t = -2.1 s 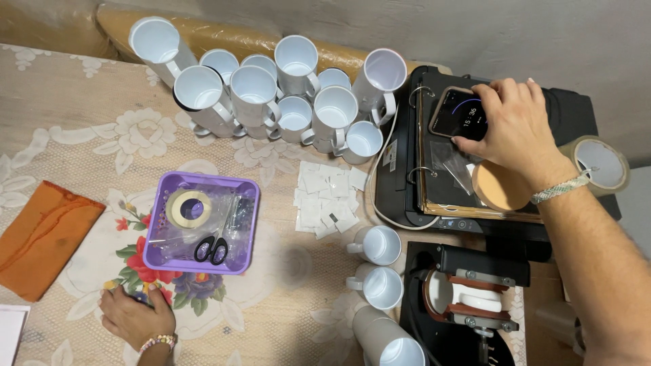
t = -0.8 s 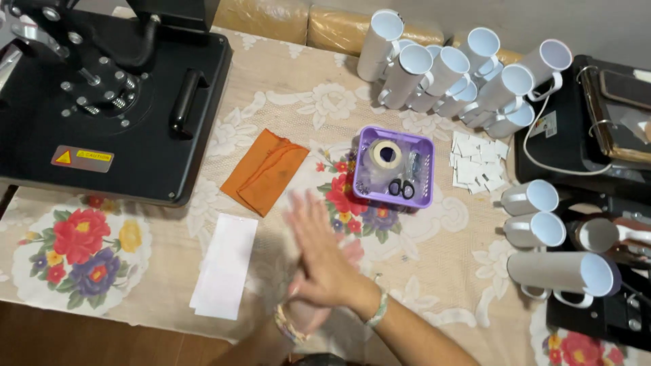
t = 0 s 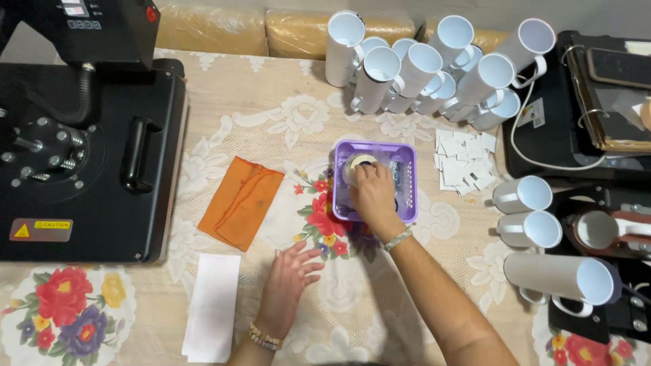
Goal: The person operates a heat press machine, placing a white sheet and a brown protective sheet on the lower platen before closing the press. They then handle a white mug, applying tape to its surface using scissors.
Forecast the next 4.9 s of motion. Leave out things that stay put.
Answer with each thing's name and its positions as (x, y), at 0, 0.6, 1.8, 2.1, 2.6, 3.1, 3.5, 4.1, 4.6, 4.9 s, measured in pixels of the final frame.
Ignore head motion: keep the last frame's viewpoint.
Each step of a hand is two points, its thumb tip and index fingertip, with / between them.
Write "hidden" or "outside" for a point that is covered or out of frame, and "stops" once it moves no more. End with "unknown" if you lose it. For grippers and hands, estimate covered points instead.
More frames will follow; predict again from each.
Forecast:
white tape roll: (359, 168) (356, 167) (364, 180) (363, 184) (367, 201) (369, 207) (365, 205) (360, 242) (352, 246) (347, 253)
left hand: (276, 250)/(308, 243) (332, 228)/(338, 224) (357, 180)/(346, 173) (355, 185)/(346, 176) (359, 202)/(351, 183) (363, 212)/(356, 189) (357, 207)/(347, 190) (355, 257)/(357, 231) (352, 263)/(346, 223) (355, 276)/(343, 227)
right hand: (354, 188)/(357, 176) (344, 175)/(360, 173) (368, 184)/(395, 166) (370, 187)/(384, 167) (374, 211)/(379, 174) (377, 215)/(376, 170) (367, 209)/(386, 176) (363, 234)/(363, 206) (356, 255)/(358, 219) (346, 266)/(345, 232)

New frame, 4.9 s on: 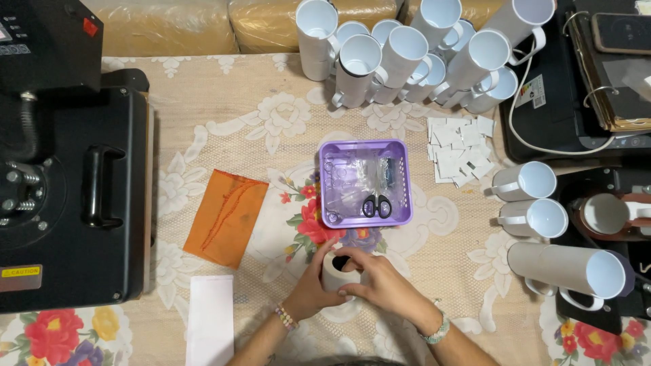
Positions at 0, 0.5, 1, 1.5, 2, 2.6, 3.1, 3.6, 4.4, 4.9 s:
white tape roll: (341, 271) (330, 270) (315, 220) (331, 224) (334, 230) (328, 229) (331, 231) (335, 234) (334, 233) (325, 220)
clear plastic bag: (354, 177) (343, 178) (347, 166) (339, 172) (341, 171) (341, 169) (342, 165) (340, 164) (345, 169) (379, 173)
left hand: (350, 297)/(335, 242) (339, 292)/(326, 251) (325, 248)/(315, 202) (334, 251)/(334, 209) (337, 259)/(339, 217) (334, 254)/(332, 213) (337, 256)/(336, 214) (340, 260)/(338, 217) (340, 262)/(337, 218) (335, 249)/(326, 201)
right hand: (339, 292)/(335, 253) (356, 185)/(357, 187) (363, 159)/(366, 156) (351, 183)/(347, 179) (356, 196)/(354, 183) (352, 195)/(353, 181) (340, 199)/(341, 182) (335, 192)/(340, 183) (351, 181)/(352, 180) (346, 216)/(347, 213)

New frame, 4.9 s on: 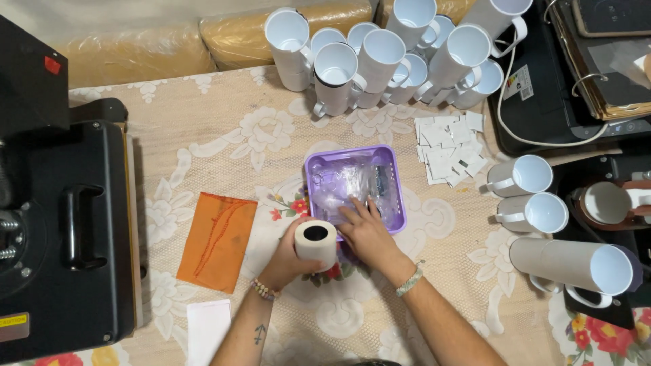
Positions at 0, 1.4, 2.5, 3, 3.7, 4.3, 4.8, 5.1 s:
white tape roll: (315, 241) (340, 199) (341, 189) stops
black-handled scissors: (370, 201) (402, 203) (377, 251) (380, 256) (375, 256) (359, 203) (323, 213) (324, 229)
left hand: (328, 270)/(316, 219) (357, 217)/(328, 185) (334, 227)/(332, 219) (328, 215)/(331, 209) (321, 205)/(320, 207) (340, 232)/(338, 220) (367, 250)/(362, 247) (374, 255)/(370, 248)
right hand: (338, 232)/(339, 227) (403, 210)/(395, 209) (356, 266)/(362, 262) (362, 269)/(364, 264) (359, 268)/(360, 263) (343, 213)/(343, 209) (335, 219)/(333, 216) (343, 223)/(346, 222)

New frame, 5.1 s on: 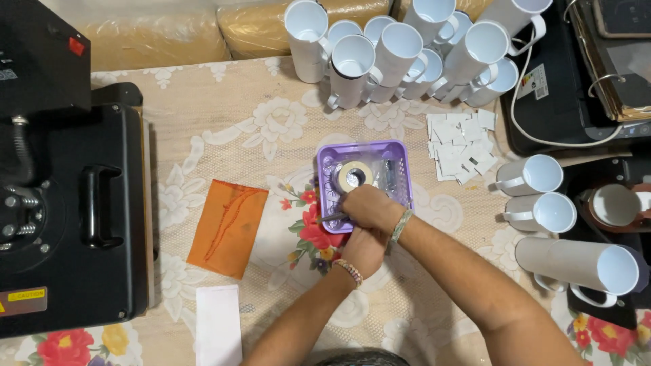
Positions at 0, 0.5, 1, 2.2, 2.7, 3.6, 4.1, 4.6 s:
black-handled scissors: (336, 217) (338, 215) hidden (393, 354) (387, 321) (390, 310) stops
small piece of white tape: hidden hidden (365, 225) (357, 246) (358, 259) (364, 258) (361, 283) (360, 279)
left hand: (384, 244)/(380, 238) (379, 247)/(388, 230) (352, 222)/(359, 223) (353, 253)/(353, 240) (350, 258)/(351, 253) (354, 257)/(357, 251) (361, 291)/(373, 274) (356, 290)/(368, 275)
right hand: (354, 212)/(356, 211) (354, 206)/(354, 210) (381, 219)/(372, 218) outside/(370, 344) (365, 350)/(376, 329) (367, 342)/(375, 322) (379, 349)/(387, 331) (382, 350)/(389, 331)

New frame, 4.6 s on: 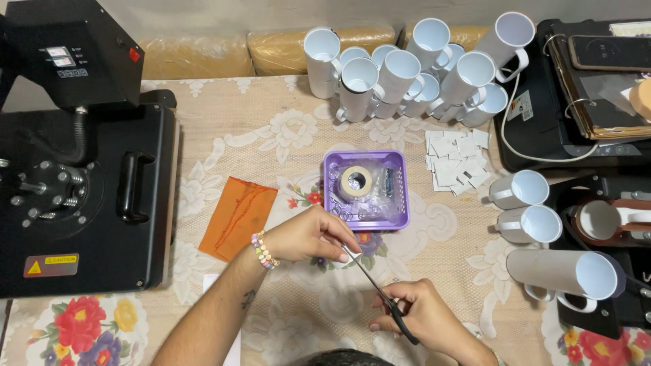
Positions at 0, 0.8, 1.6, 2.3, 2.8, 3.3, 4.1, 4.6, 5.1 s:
white tape roll: (356, 182) (356, 182) (356, 182) (356, 182) (356, 182) (356, 182) (359, 189) (358, 205) (325, 219)
black-handled scissors: (380, 291) (377, 209) (383, 205) stops
small piece of white tape: (351, 254) (338, 201) (354, 235) (356, 252) (385, 257) hidden hidden hidden hidden
left hand: (347, 262)/(359, 251) (342, 208)/(342, 197) (352, 234)/(352, 233) (354, 254)/(359, 252) (381, 258)/(383, 260) (335, 204)/(352, 192) (349, 201)/(351, 188) (353, 214)/(352, 204) (310, 221)/(325, 201)
right hand: (369, 327)/(376, 311) (400, 222)/(385, 210) (360, 228)/(358, 218) (371, 250)/(353, 247) (406, 247)/(404, 245) (405, 241)/(413, 221) (380, 228)/(399, 202) (368, 221)/(384, 184) (336, 249)/(361, 194)

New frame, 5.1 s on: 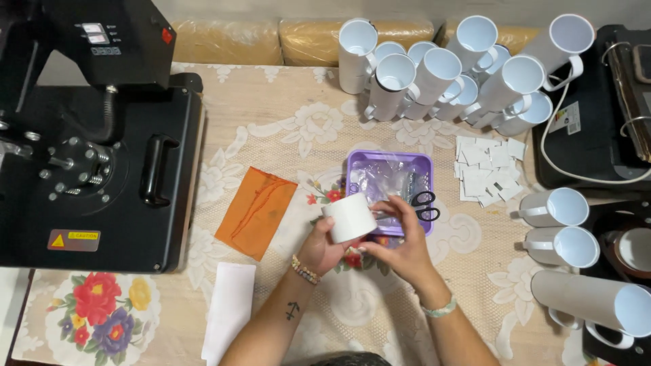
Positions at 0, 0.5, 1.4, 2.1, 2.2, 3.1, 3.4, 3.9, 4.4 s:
white tape roll: (349, 218) (348, 238) (348, 231) (349, 235) (347, 236) (379, 196) (385, 189) stops
left hand: (334, 218)/(349, 198) (337, 236)/(356, 213) (353, 254)/(338, 202) (356, 262)/(336, 205) (352, 261)/(336, 207) (384, 214)/(377, 177) (390, 211)/(385, 170) (302, 286)/(300, 273) (208, 361)/(210, 357)
right hand: (359, 249)/(390, 196) (365, 261)/(371, 198) (375, 250)/(377, 248) (374, 246)/(390, 229) (381, 233)/(385, 226) (452, 256)/(455, 249) (440, 264)/(443, 256) (372, 291)/(373, 277) (268, 334)/(269, 312)

